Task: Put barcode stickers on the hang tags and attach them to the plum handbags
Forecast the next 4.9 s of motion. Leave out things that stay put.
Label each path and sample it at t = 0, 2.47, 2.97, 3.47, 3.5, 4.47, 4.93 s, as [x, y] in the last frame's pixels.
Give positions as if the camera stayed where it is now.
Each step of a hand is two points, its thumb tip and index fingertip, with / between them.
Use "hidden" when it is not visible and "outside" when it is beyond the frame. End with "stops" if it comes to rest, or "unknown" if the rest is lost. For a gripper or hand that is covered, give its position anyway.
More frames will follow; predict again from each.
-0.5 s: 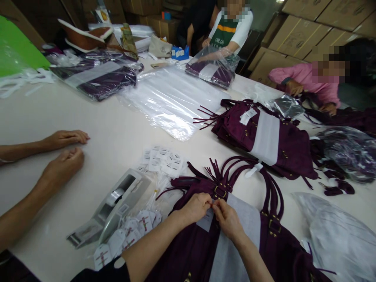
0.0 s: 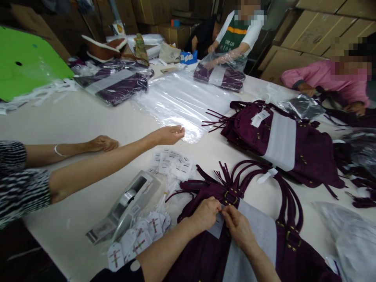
right hand: [224, 211]/[224, 217] outside outside outside outside outside outside

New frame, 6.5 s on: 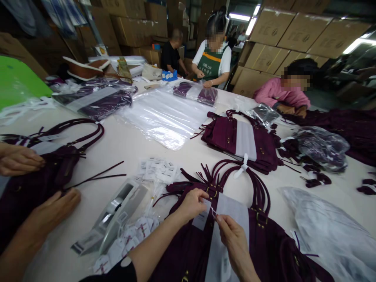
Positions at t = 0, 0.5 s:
white barcode hang tag with string: [227, 266] [229, 242]
left hand: [206, 208]/[208, 201] [206, 190]/[208, 188]
right hand: [217, 216]/[215, 224] [219, 196]/[217, 205]

